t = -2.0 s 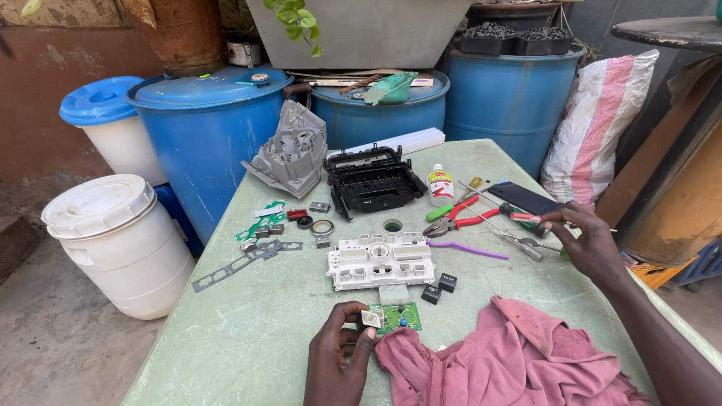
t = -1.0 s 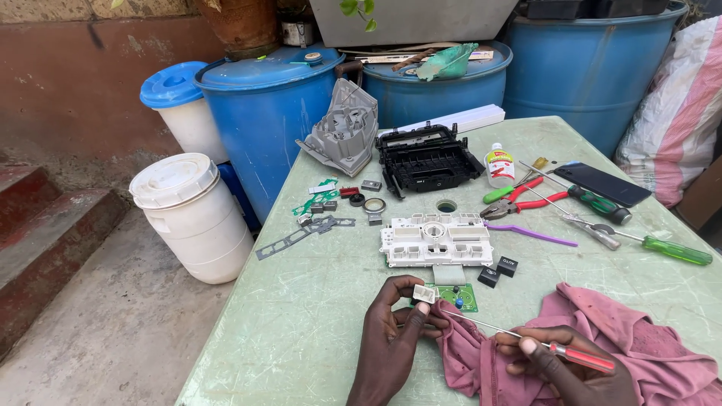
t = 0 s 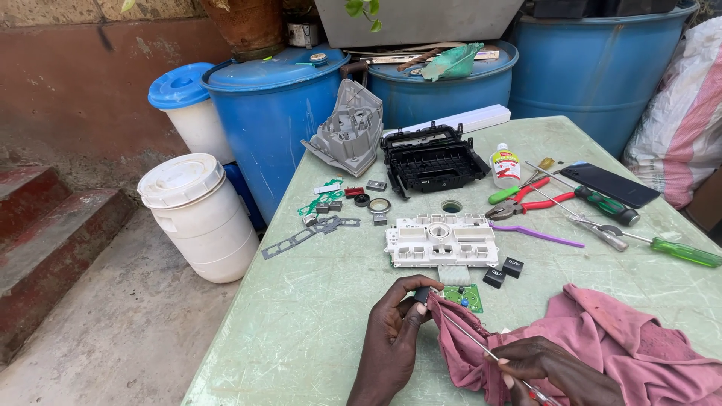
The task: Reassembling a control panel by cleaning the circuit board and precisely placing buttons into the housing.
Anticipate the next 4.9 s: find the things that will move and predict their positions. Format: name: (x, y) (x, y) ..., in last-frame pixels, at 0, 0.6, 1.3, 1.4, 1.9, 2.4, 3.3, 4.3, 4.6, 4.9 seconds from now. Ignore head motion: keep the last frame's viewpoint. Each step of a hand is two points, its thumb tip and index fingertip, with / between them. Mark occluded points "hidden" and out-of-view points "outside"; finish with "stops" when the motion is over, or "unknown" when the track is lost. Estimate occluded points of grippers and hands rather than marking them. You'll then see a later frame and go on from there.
red-handled screwdriver: (508, 368) (528, 367) (552, 360) (552, 358) (525, 369) (541, 361) (516, 365) (550, 353) (553, 359) (534, 370)
black and white OFF button: (424, 295) (426, 297) (433, 303) (432, 302) (428, 304) (431, 308) (425, 304) (426, 308) (423, 305) (420, 306)
left hand: (428, 297)/(441, 286) (426, 303)/(442, 287) (428, 307)/(449, 294) (430, 306)/(449, 293) (427, 302)/(447, 291) (428, 305)/(449, 295) (417, 298)/(440, 294) (416, 298)/(443, 288) (411, 296)/(436, 285) (407, 295)/(432, 287)
right hand: outside/(502, 365) (521, 367)/(511, 364) (537, 354)/(530, 355) (535, 354)/(532, 356) (512, 359)/(502, 361) (527, 358)/(515, 357) (514, 371)/(493, 366) (538, 348)/(523, 362) (541, 355)/(535, 361) (523, 372)/(516, 375)

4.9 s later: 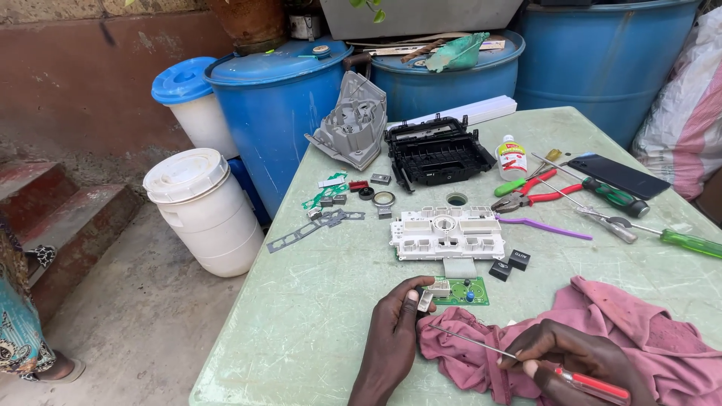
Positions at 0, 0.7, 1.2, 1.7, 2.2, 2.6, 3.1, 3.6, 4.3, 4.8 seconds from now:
red-handled screwdriver: (539, 364) (526, 369) (506, 360) (507, 363) (502, 360) (495, 366) (473, 366) (508, 364) (507, 368) (489, 364)
pink cloth: (581, 325) (571, 329) (567, 334) stops
black and white OFF button: (424, 300) (415, 297) (406, 292) (412, 295) (405, 286) (413, 292) (416, 296) (418, 297) (421, 292) (416, 290)
left hand: (412, 290)/(436, 281) (402, 287)/(427, 283) (393, 285)/(417, 279) (402, 286)/(428, 285) (392, 283)/(410, 271) (403, 284)/(425, 276) (404, 286)/(429, 287) (405, 285)/(433, 287) (411, 284)/(437, 284) (404, 283)/(430, 279)
right hand: (528, 366)/(521, 369) (521, 370)/(505, 374) (505, 362)/(491, 362) (502, 362)/(489, 364) (498, 361)/(487, 359) (487, 363)/(477, 365) (476, 371)/(476, 376) (502, 367)/(492, 368) (502, 367)/(489, 368) (486, 370)/(479, 366)

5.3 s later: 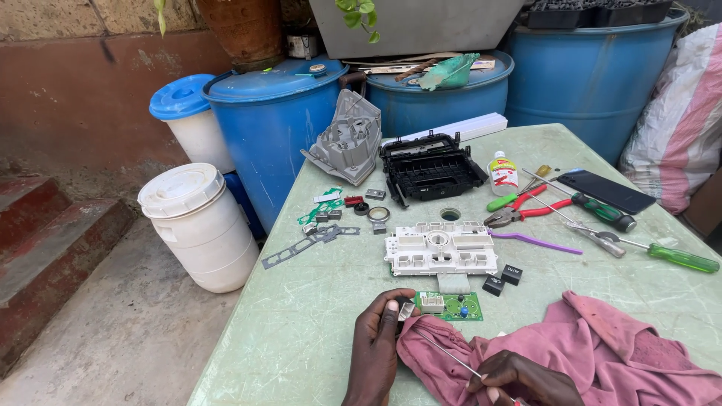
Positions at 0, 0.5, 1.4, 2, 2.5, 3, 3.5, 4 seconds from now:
red-handled screwdriver: (479, 377) (615, 371) (595, 350) (535, 330) (488, 335) (495, 334) (550, 330) (503, 337)
pink cloth: (558, 350) (592, 342) (626, 320) (631, 333) (609, 329) (611, 336) (622, 329) (601, 330)
black and white OFF button: (405, 309) (408, 314) (459, 347) (435, 240) hidden hidden hidden hidden
left hand: (394, 298)/(417, 295) (396, 301)/(417, 300) (457, 324)/(467, 354) (448, 228)/(442, 250) (461, 260)/(447, 277) (460, 259)/(441, 275) (458, 257)/(444, 276) (442, 245)/(426, 264)
right hand: (486, 383)/(485, 391) (605, 368)/(598, 377) (587, 348)/(571, 349) (521, 324)/(509, 318) (483, 326)/(479, 328) (485, 326)/(480, 332) (545, 332)/(521, 326) (493, 331)/(484, 340)

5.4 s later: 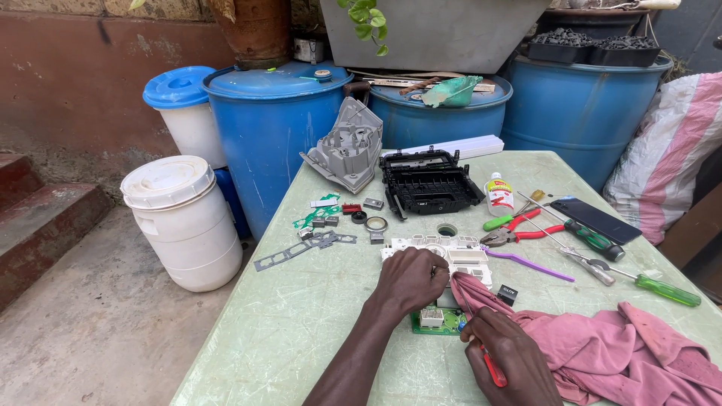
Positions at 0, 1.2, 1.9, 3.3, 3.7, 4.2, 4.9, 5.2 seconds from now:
red-handled screwdriver: (481, 342) (494, 339) (521, 341) (554, 263) (549, 262) (542, 256) (559, 260) (573, 268)
pink cloth: (587, 350) (594, 354) (604, 337) (512, 298) (516, 301) (508, 294) (512, 298) (522, 308)
left hand: (438, 273)/(445, 276) (439, 275)/(445, 270) (441, 272)/(445, 266) (438, 283)/(442, 268) (437, 285)/(439, 271) (438, 288)/(440, 275) stops
right hand: (475, 343)/(469, 344) (486, 335)/(478, 345) (508, 331)/(502, 339) (534, 252)/(524, 285) (524, 250)/(518, 285) (532, 244)/(522, 271) (554, 245)/(543, 278) (561, 254)/(547, 284)

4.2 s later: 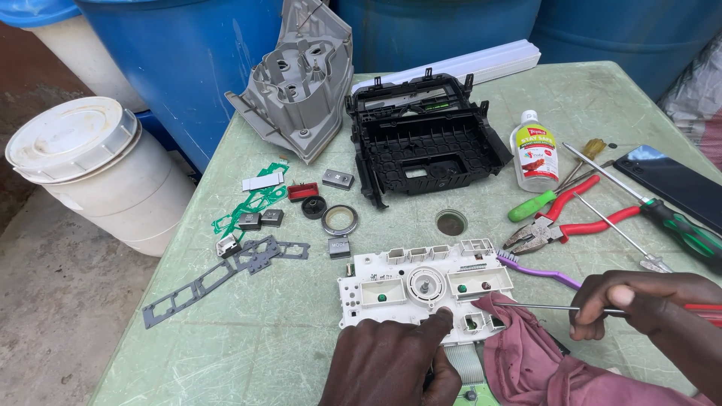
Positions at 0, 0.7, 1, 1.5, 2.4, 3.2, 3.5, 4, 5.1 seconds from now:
red-handled screwdriver: (632, 312) (660, 314) (678, 318) (679, 310) (563, 254) (529, 220) (572, 223) (603, 252) outside
pink cloth: (558, 374) (563, 370) (575, 374) (571, 370) (570, 380) (554, 378) (550, 370) (555, 366) (644, 284)
left hand: (436, 362)/(440, 329) (438, 357)/(443, 311) (434, 356)/(441, 313) (434, 361)/(441, 317) (439, 365)/(430, 349) (434, 367)/(428, 344) (436, 366)/(429, 343) (434, 361)/(429, 338) (421, 327)/(436, 322)
right hand: (615, 289)/(584, 325) (657, 290)/(619, 333) (658, 292)/(620, 333) (696, 290)/(641, 314) (530, 225)/(512, 273) (496, 179)/(501, 244) (550, 183)/(537, 237) (575, 220)/(555, 268) outside

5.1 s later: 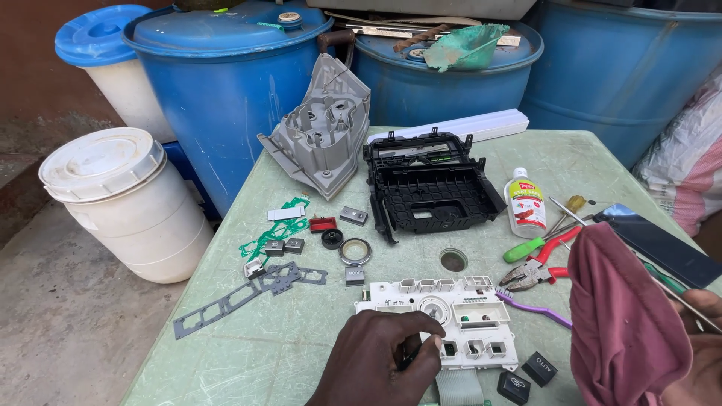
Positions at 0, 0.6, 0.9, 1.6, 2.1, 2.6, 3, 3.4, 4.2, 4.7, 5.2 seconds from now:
red-handled screwdriver: (694, 312) (613, 337) (553, 318) (548, 296) (529, 314) (535, 296) (506, 306) (465, 292) (511, 249) (484, 251) (500, 247)
pink cloth: (624, 327) (558, 347) (526, 342) (525, 337) (500, 333) (510, 334) (490, 339) (475, 338) (519, 320) (504, 327) (512, 318)
black and white OFF button: (408, 359) (401, 360) (417, 376) stops
left hand: (434, 346)/(446, 344) (424, 349)/(428, 329) (433, 372)/(417, 353) (431, 374)/(417, 359) (427, 371)/(414, 365) (429, 371)/(416, 363) (425, 370)/(416, 364) stops
right hand: outside/(690, 299) (590, 309)/(553, 324) (524, 303)/(507, 319) (510, 273)/(498, 307) (500, 294)/(489, 303) (502, 268)/(488, 306) (476, 282)/(473, 317) (432, 274)/(473, 315) (476, 218)/(482, 271) (453, 228)/(453, 279) (472, 219)/(469, 270)

